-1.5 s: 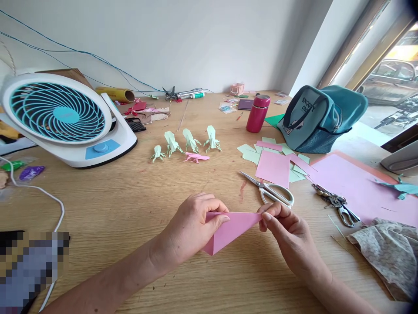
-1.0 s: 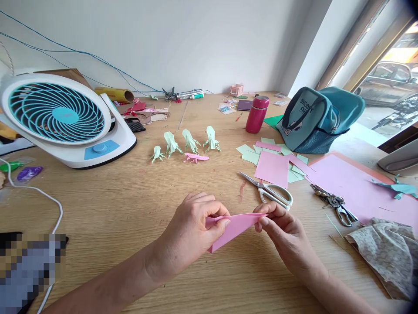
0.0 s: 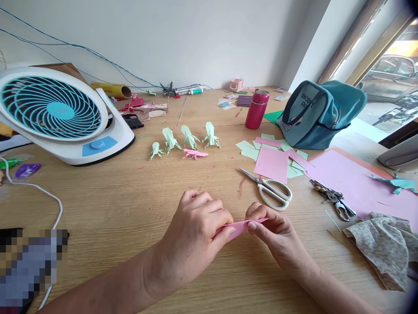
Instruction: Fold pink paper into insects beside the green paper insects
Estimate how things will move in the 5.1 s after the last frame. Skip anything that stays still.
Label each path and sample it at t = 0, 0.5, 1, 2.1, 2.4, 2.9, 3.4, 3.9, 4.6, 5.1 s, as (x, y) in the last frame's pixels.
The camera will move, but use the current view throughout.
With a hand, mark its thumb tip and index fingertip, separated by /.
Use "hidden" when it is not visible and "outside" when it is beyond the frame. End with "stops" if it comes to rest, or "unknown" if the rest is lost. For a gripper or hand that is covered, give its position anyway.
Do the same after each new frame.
folded pink paper sheet: (237, 229) (236, 230) (236, 228) (232, 229) (230, 226) (230, 227) (229, 233) (230, 235) (230, 237) (230, 242)
left hand: (235, 224)/(228, 234) (239, 225)/(226, 236) (236, 223)/(225, 235) (227, 223)/(220, 230) (224, 218)/(218, 224) (225, 217)/(219, 225) (228, 223)/(222, 233) (232, 225)/(224, 232) (231, 227)/(224, 236) (236, 227)/(228, 237)
right hand: (248, 222)/(253, 231) (245, 223)/(250, 232) (251, 221)/(248, 223) (246, 226)/(250, 234) (248, 222)/(253, 232) (249, 222)/(253, 233) (243, 226)/(246, 234) (243, 227)/(248, 238) (241, 228)/(246, 238) (241, 230)/(247, 242)

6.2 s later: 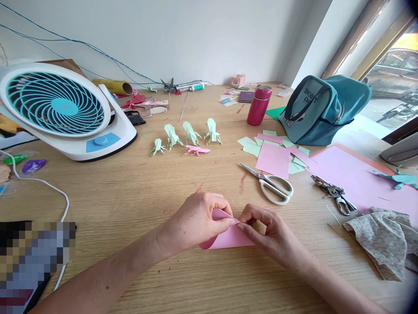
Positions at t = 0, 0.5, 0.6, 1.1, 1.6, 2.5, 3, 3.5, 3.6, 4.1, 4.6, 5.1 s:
folded pink paper sheet: (230, 235) (241, 227) (242, 228) (241, 222) (241, 222) (242, 224) (245, 223) (249, 225) (250, 224) (248, 224) (245, 224) (245, 224)
left hand: (235, 220)/(230, 227) (238, 218)/(242, 223) (240, 224)/(242, 225) (252, 239)/(244, 223) (253, 243)/(242, 225) (248, 246)/(244, 216) (249, 258)/(245, 219) (246, 259)/(247, 222) (246, 260)/(247, 223) (249, 264)/(247, 222) (250, 281)/(254, 227) (249, 284)/(254, 226)
right hand: (238, 223)/(244, 233) (243, 215)/(246, 223) (245, 216)/(247, 224) (248, 216)/(254, 223) (248, 214)/(251, 216) (262, 229)/(252, 234) (260, 226)/(244, 215) (264, 222)/(243, 214) (264, 224)/(243, 213) (262, 226)/(244, 211) (258, 229)/(243, 211) (258, 234)/(244, 213)

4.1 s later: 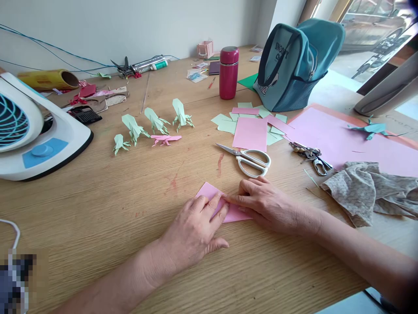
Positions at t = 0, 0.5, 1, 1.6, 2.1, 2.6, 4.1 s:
folded pink paper sheet: (227, 208) (224, 208) (224, 209) (223, 207) (217, 201) (216, 202) (212, 200)
left hand: (231, 247)/(226, 206) (234, 263)/(234, 210) (234, 265)/(234, 208) (224, 241)/(230, 211) (205, 213)/(220, 211) (216, 224)/(220, 207) (204, 211)/(210, 206)
right hand: (241, 207)/(221, 195) (238, 211)/(220, 196) (237, 216)/(221, 198) (243, 220)/(226, 199) (246, 208)/(224, 204) (241, 203)/(221, 194) (236, 216)/(218, 209)

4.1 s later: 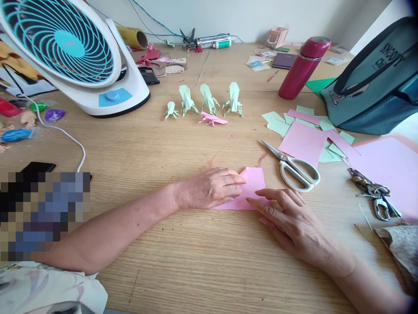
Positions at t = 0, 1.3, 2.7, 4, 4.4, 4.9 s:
folded pink paper sheet: (246, 192) (245, 189) (249, 189) (250, 187) (250, 184) (240, 187)
left hand: (235, 198)/(240, 197) (232, 270)/(239, 207) (241, 265)/(248, 204) (244, 258)/(253, 217) (239, 266)/(251, 205) (240, 266)/(249, 203)
right hand: (265, 217)/(249, 202) (262, 230)/(246, 205) (271, 226)/(255, 205) (219, 226)/(213, 196) (220, 218)/(218, 188) (240, 193)/(239, 165)

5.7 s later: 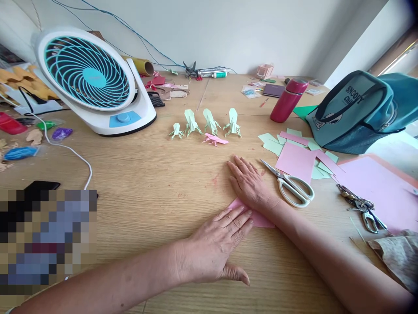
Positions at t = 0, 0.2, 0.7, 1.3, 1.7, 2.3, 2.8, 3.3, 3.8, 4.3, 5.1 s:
folded pink paper sheet: (252, 214) (253, 212) (246, 212) (240, 211) (238, 212) (239, 213) (241, 213) (253, 209) (248, 203) (242, 222) (250, 223)
left hand: (252, 285)/(255, 221) (252, 286)/(254, 222) (249, 282)/(255, 223) (231, 208)/(235, 202) (229, 210)/(236, 201) (216, 220)/(226, 218) (205, 232)/(219, 228) (238, 211)/(232, 206) (237, 194)/(232, 200) (237, 202)/(230, 210) (237, 202)/(230, 209)
right hand: (232, 176)/(230, 163) (235, 173)/(232, 161) (242, 181)/(228, 164) (244, 180)/(237, 159) (243, 181)/(239, 160) (243, 179)/(236, 162) (245, 177)/(236, 162) (262, 163)/(252, 158) (249, 181)/(250, 185) (239, 199)/(243, 203) (250, 201)/(268, 199)

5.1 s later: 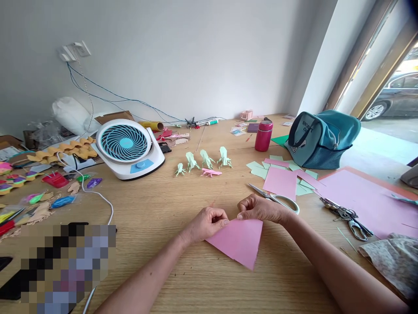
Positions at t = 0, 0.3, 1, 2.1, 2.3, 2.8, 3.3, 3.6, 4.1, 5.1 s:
folded pink paper sheet: (241, 240) (243, 233) (240, 228) (234, 220) (234, 221) (237, 222) (238, 227) (242, 235) (236, 233) (224, 214)
left hand: (229, 221)/(224, 230) (226, 216)/(219, 224) (218, 209)/(211, 217) (205, 197)/(198, 207) (204, 197)/(197, 207) (205, 198)/(197, 210) (203, 194)/(197, 209) (225, 219)/(226, 221) (221, 217)/(212, 226) (221, 205)/(215, 213)
right hand: (237, 218)/(254, 216) (241, 211)/(253, 213) (245, 205)/(258, 210) (246, 201)/(251, 213) (246, 202)/(251, 213) (247, 201)/(254, 210) (247, 203)/(256, 210) (245, 209)/(255, 214) (243, 205)/(253, 212) (231, 216)/(237, 219)

